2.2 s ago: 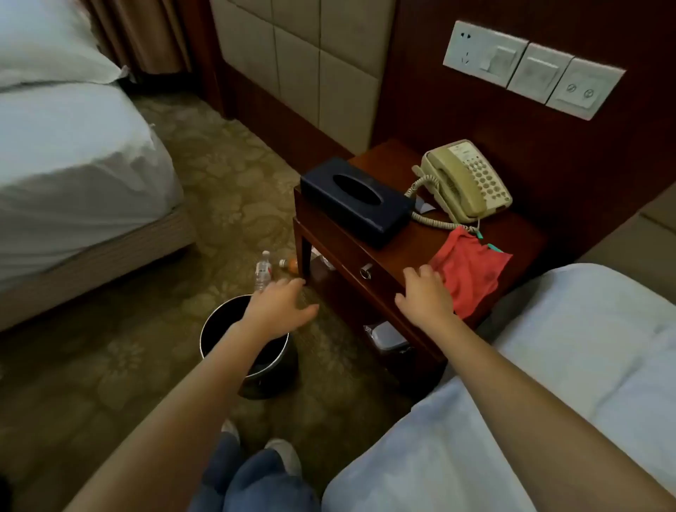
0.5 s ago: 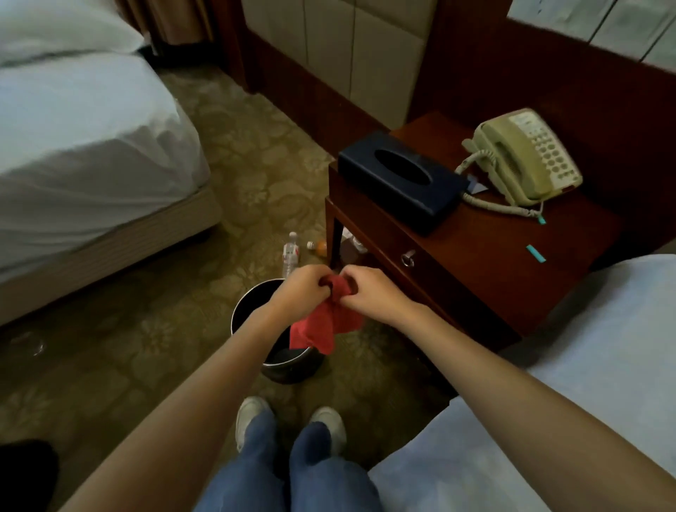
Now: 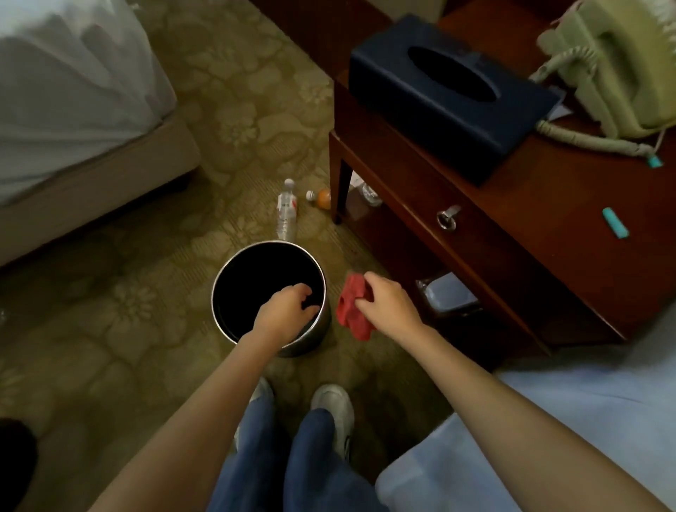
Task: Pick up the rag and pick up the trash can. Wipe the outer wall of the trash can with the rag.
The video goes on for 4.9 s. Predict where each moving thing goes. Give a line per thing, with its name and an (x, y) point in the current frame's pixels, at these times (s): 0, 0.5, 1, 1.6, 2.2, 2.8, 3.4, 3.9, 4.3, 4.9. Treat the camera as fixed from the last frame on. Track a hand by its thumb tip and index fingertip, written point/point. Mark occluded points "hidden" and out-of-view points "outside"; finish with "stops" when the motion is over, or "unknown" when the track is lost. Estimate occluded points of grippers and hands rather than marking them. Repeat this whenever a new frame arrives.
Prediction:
red rag: (355, 306) (340, 317) (319, 308) (302, 290) (273, 291) (247, 294) (253, 289) (256, 288) (257, 288) (266, 286)
black trash can with silver rim: (270, 296) (269, 298) (257, 289) (279, 327) (260, 328) (260, 325) (262, 323) stops
left hand: (317, 307)/(309, 289) (315, 326)/(311, 324) (295, 312)/(294, 314) (284, 311)/(278, 327) (225, 296)/(230, 305) (217, 291)/(225, 299) (218, 287)/(225, 293) (217, 284)/(226, 289) (223, 284)/(230, 291) (231, 286)/(237, 289)
right hand: (355, 299)/(360, 296) (343, 314)/(343, 304) (322, 301)/(322, 295) (308, 288)/(308, 280) (246, 284)/(248, 269) (234, 314)/(229, 308) (231, 295)/(227, 289) (232, 292)/(229, 289) (233, 294)/(232, 293) (243, 286)/(243, 286)

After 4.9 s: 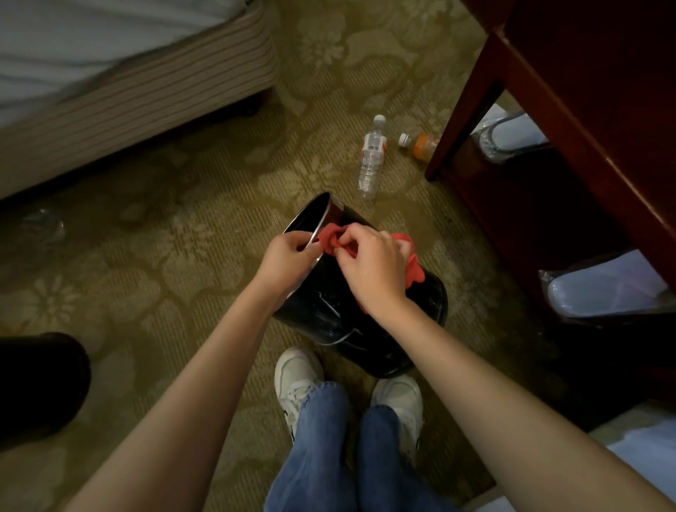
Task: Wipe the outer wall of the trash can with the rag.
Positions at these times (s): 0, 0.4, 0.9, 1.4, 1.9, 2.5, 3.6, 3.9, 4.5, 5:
red rag: (389, 249) (389, 249) (385, 254) (390, 249) (400, 244) (393, 245) (406, 277) (429, 276) (403, 310) (398, 266)
left hand: (323, 240)/(332, 244) (333, 239)/(349, 238) (323, 233)/(338, 231) (328, 238)/(341, 237) (333, 234)/(344, 236) (328, 237)/(342, 238) (315, 233)/(326, 230) (319, 226)/(329, 223) (316, 237)/(325, 232) (325, 233)/(336, 229)
right hand: (338, 242)/(338, 242) (346, 262)/(343, 251) (343, 272)/(339, 270) (353, 250)/(349, 238) (357, 236)/(356, 222) (353, 257)/(350, 243) (370, 295)/(367, 290) (399, 284)/(397, 281) (414, 271)/(411, 267) (353, 237)/(349, 234)

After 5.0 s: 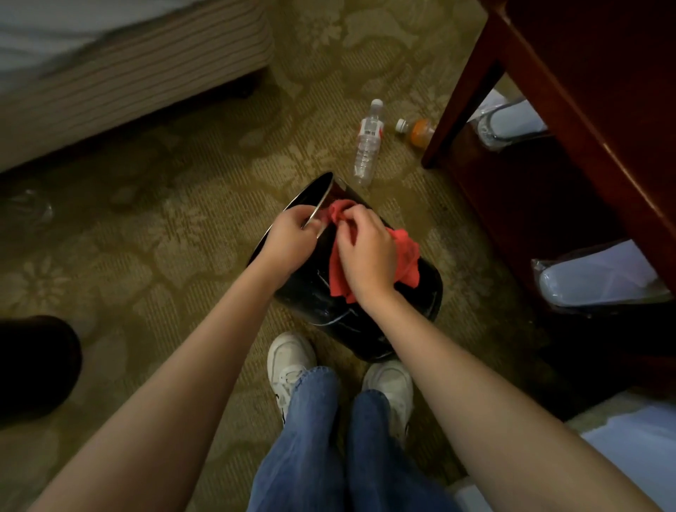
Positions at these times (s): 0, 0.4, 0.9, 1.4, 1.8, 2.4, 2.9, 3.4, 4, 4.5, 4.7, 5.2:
red rag: (391, 251) (410, 262) (370, 265) (367, 264) (363, 263) (401, 256) (405, 260) (391, 257) (399, 260) (382, 257) (401, 246) (403, 247)
left hand: (318, 217)/(329, 213) (318, 212)/(328, 207) (319, 215)/(329, 212) (315, 215)/(327, 213) (313, 212)/(326, 212) (329, 223)/(335, 190) (326, 227)/(333, 193) (319, 225)/(328, 190) (328, 222)/(334, 188) (314, 215)/(318, 188) (331, 209)/(332, 181) (324, 212)/(326, 184)
right hand: (346, 220)/(342, 218) (359, 231)/(359, 214) (357, 207)/(357, 208) (358, 206)/(358, 208) (341, 208)/(342, 213) (357, 226)/(358, 204) (360, 246)/(354, 224) (343, 269)/(335, 246) (354, 234)/(355, 209) (328, 280)/(314, 261) (360, 212)/(358, 191) (362, 215)/(360, 194)

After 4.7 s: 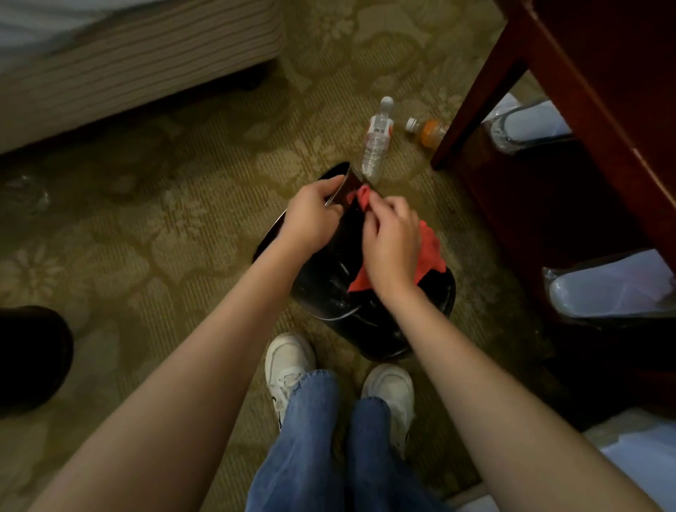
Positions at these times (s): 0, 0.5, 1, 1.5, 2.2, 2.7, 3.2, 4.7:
red rag: (412, 249) (414, 250) (413, 256) (410, 255) (425, 242) (415, 238) (421, 242) (407, 236)
black trash can with silver rim: (353, 265) (356, 265) (358, 266) (358, 266) (368, 271) (365, 264) (369, 267) (374, 266)
left hand: (340, 207)/(342, 178) (333, 210)/(336, 180) (350, 209)/(355, 180) (348, 207)/(343, 170) (347, 214)/(359, 191) (342, 199)/(358, 180) (352, 208)/(367, 191) (344, 203)/(359, 192)
right hand: (370, 212)/(368, 189) (372, 214)/(370, 192) (372, 251)/(362, 217) (362, 267)/(351, 230) (388, 205)/(381, 173) (372, 228)/(356, 191) (385, 218)/(372, 181) (363, 266)/(351, 221)

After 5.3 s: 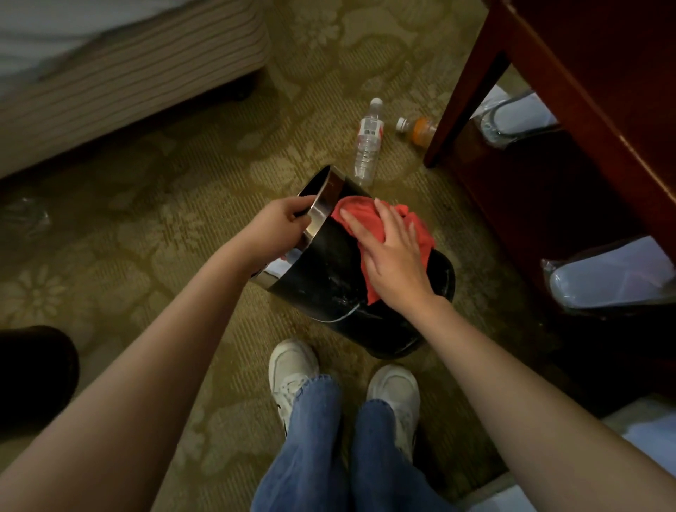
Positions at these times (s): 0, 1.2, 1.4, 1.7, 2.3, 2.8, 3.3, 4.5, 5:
red rag: (391, 234) (389, 226) (399, 225) (412, 226) (437, 238) (438, 241) (425, 228) (417, 226) (435, 244)
black trash can with silver rim: (355, 264) (374, 259) (373, 257) (375, 259) (383, 257) (382, 257) (382, 264) (380, 261) (377, 254)
left hand: (307, 219)/(318, 198) (328, 202)/(338, 195) (331, 200)/(341, 194) (338, 201)/(348, 195) (345, 198)/(356, 196) (344, 197)/(355, 193) (358, 206)/(375, 207) (364, 203)/(378, 197) (344, 199)/(362, 185)
right hand: (363, 241)/(345, 208) (349, 259)/(336, 220) (361, 228)/(353, 190) (374, 234)/(365, 196) (406, 246)/(401, 212) (411, 235)/(404, 202) (395, 205)/(384, 173) (380, 201)/(372, 165) (406, 251)/(394, 219)

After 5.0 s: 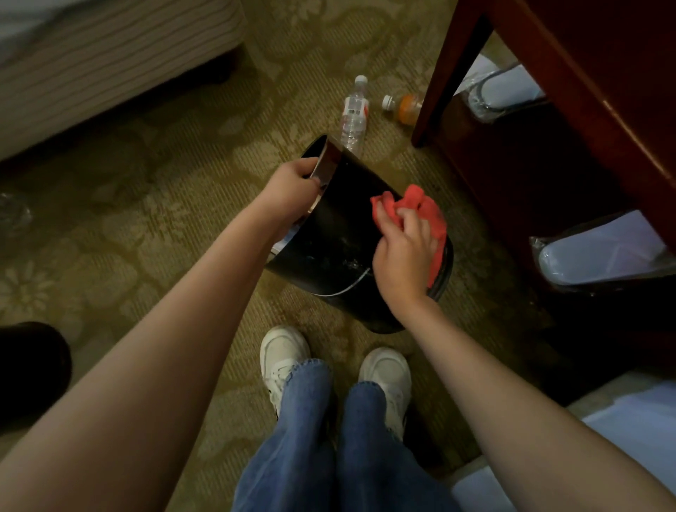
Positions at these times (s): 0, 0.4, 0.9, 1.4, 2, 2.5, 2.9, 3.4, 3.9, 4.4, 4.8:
red rag: (416, 224) (400, 220) (388, 222) (392, 220) (391, 229) (394, 224) (405, 224) (417, 240) (426, 240) (429, 243) (410, 227)
left hand: (319, 180)/(339, 164) (318, 181)/(338, 169) (322, 183)/(344, 172) (328, 180)/(349, 170) (317, 183)/(339, 169) (326, 181)/(349, 173) (334, 177)/(355, 169) (323, 178)/(339, 165) (328, 178)/(350, 168) (329, 176)/(351, 165) (334, 174)/(357, 166)
right hand: (387, 232)/(374, 200) (372, 246)/(355, 213) (366, 243)/(344, 214) (367, 230)/(345, 198) (374, 248)/(349, 216) (368, 230)/(347, 198) (375, 234)/(352, 197) (378, 253)/(359, 213) (385, 246)/(368, 204) (395, 237)/(381, 204) (391, 202)/(376, 171)

